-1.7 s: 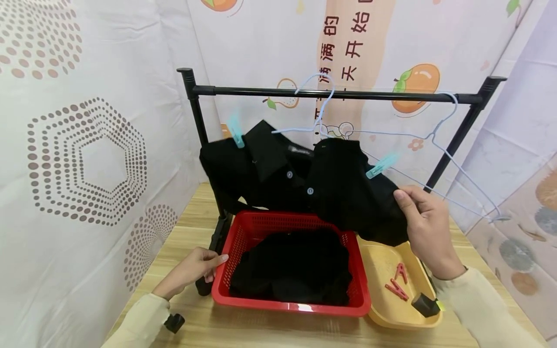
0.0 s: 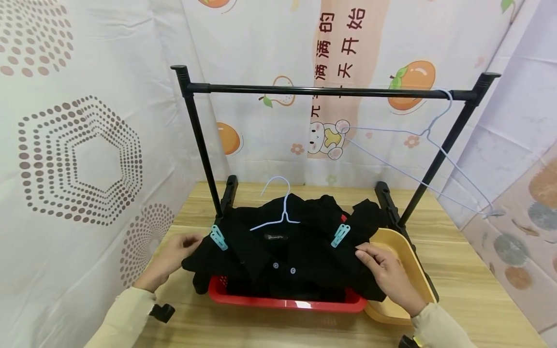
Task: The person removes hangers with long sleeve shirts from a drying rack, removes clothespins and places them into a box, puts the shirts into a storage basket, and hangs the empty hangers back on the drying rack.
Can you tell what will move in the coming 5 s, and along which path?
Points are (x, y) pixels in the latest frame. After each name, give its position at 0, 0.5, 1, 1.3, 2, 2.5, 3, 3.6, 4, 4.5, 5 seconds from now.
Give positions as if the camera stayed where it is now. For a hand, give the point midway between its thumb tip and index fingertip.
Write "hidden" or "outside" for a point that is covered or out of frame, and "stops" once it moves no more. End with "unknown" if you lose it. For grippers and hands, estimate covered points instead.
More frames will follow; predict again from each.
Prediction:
left hand: (201, 246) (207, 242) (210, 251) (214, 254) stops
right hand: (354, 257) (357, 250) (355, 250) (354, 251) (347, 239) (343, 237) (342, 234) (343, 239) (345, 238) (353, 230) (352, 227)

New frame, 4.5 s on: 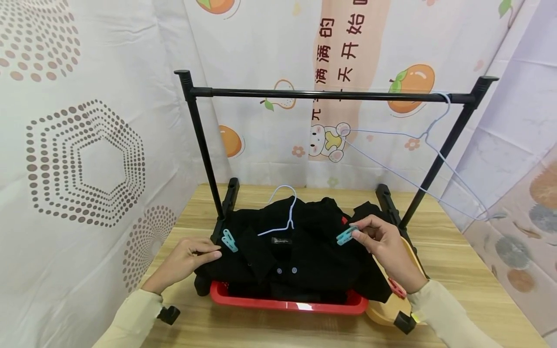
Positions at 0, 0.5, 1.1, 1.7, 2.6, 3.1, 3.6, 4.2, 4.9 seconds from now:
teal clothespin: (346, 236) (347, 232) (364, 230) (385, 236) (391, 254) (388, 268) (385, 273) stops
right hand: (353, 231) (352, 229) (371, 227) (391, 233) (388, 254) (384, 269) (384, 269) (381, 250) (359, 237)

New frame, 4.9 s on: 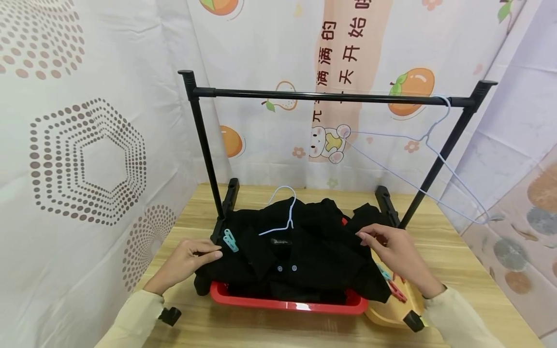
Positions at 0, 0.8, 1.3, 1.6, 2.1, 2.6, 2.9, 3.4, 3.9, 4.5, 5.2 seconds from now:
black collared shirt: (295, 246) (294, 247) (295, 254) (292, 262) (299, 248) (307, 242) (307, 242) (307, 241) (305, 241) (305, 242) (315, 240)
teal clothespin: (231, 241) (231, 241) (231, 241) (231, 241) (231, 241) (229, 245) (230, 244) (232, 240) (232, 240) (234, 234) (252, 232)
right hand: (360, 238) (308, 243) (281, 243) (265, 241) (241, 236) (228, 248) (221, 247) (221, 248) (222, 246) (225, 240) (246, 235)

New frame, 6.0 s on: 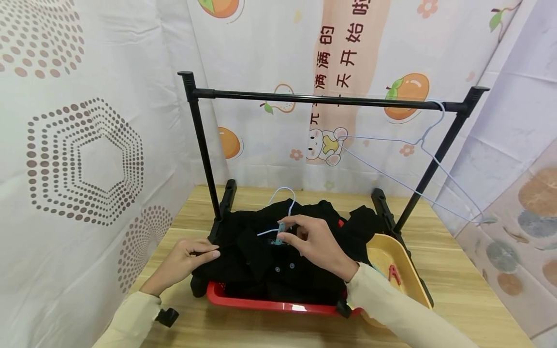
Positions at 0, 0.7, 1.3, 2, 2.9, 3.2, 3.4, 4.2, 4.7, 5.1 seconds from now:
light blue wire hanger: (289, 213) (289, 213) (289, 213) (289, 213) (289, 213) (289, 213) (289, 213) (289, 213) (290, 227) (288, 221)
teal clothespin: (280, 233) (304, 232) (331, 233) (367, 240) (382, 261) (382, 271) (383, 274) hidden hidden hidden
right hand: (275, 233) (301, 230) (333, 228) (370, 235) (376, 266) (378, 275) (379, 276) (357, 258) (352, 274) (357, 264)

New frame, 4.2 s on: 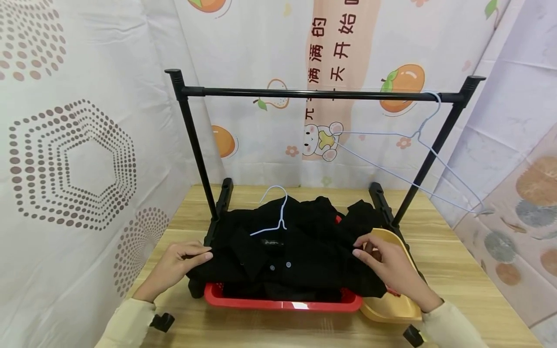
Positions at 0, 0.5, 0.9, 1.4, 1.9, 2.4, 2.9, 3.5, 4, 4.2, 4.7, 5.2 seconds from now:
light blue wire hanger: (282, 225) (282, 227) (280, 221) (270, 218) (264, 218) (254, 202) (247, 201) (259, 216) (263, 216) (265, 209) (274, 208) (276, 214)
left hand: (208, 256) (207, 255) (208, 250) (222, 240) (238, 233) (246, 231) (239, 229) (224, 227) (229, 223) stops
right hand: (355, 254) (350, 270) (355, 261) (350, 254) (346, 252) (341, 254) (342, 247) (353, 243) (340, 244) (343, 242) (322, 259) (314, 265)

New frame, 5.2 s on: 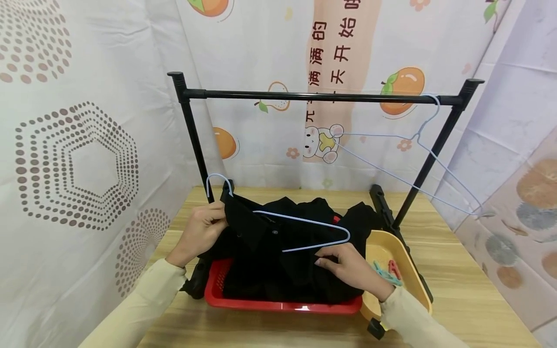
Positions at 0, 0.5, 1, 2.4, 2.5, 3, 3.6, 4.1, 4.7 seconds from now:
light blue wire hanger: (277, 215) (277, 218) (281, 222) (284, 216) (286, 216) (293, 213) (300, 208) (306, 205) (327, 193)
left hand: (229, 222) (230, 222) (239, 225) (237, 233) (237, 234) (232, 234) (227, 236) (224, 233) (224, 239)
right hand: (314, 266) (336, 250) (337, 245) (354, 244) (356, 244) (363, 239) (369, 236) (377, 236) (395, 233)

